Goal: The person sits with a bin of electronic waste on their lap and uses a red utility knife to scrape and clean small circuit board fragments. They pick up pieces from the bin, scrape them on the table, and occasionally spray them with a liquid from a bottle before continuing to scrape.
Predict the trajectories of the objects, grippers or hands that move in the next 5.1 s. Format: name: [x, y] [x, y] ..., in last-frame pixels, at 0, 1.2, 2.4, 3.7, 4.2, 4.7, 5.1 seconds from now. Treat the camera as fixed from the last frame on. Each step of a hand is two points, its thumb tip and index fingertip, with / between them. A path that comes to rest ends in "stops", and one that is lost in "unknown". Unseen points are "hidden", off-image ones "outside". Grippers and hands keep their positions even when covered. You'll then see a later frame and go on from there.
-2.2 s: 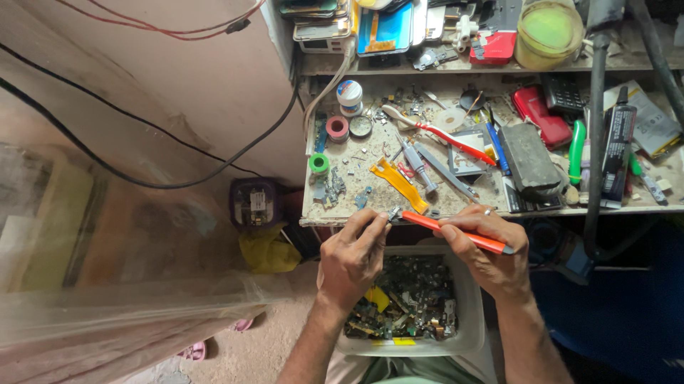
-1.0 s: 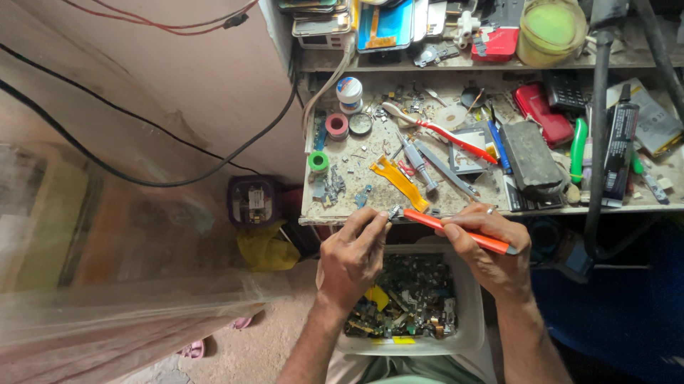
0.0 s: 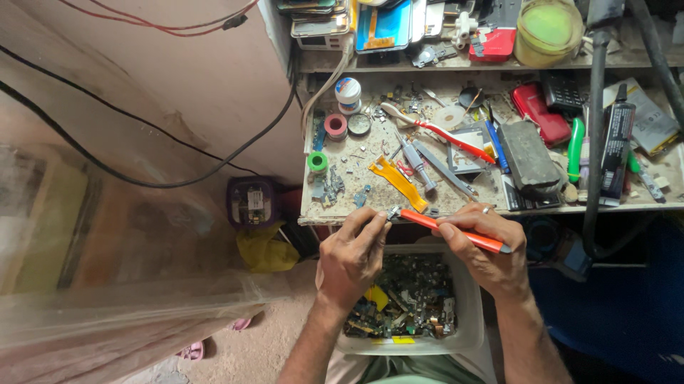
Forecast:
small circuit board fragment: [392, 213] [392, 216] hidden [390, 208] [390, 207] [388, 206] [385, 197]
left hand: [386, 226]/[383, 213] [386, 225]/[383, 214] [386, 210]/[388, 197] [388, 206]/[387, 196] [387, 206]/[386, 197] [386, 206]/[389, 193] [386, 208]/[391, 173]
right hand: [443, 228]/[442, 225] [460, 224]/[452, 221] [446, 223]/[450, 212] [444, 236]/[435, 221] [441, 227]/[438, 216] [458, 231]/[447, 213] [456, 231]/[446, 214]

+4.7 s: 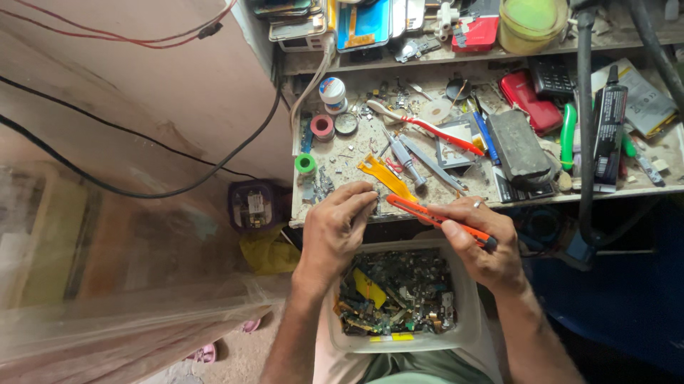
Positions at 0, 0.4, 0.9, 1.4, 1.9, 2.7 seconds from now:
small circuit board fragment: [375, 205] [371, 196] [358, 192] [367, 193] [377, 195] [379, 194]
left hand: [373, 205]/[375, 192] [373, 207]/[375, 172] [370, 195]/[372, 185] [367, 182]/[370, 169] [374, 204]/[372, 187] [374, 206]/[373, 193]
right hand: [446, 227]/[434, 209] [445, 227]/[434, 210] [443, 226]/[434, 208] [442, 224]/[436, 208] [437, 222]/[431, 206] [432, 222]/[425, 208]

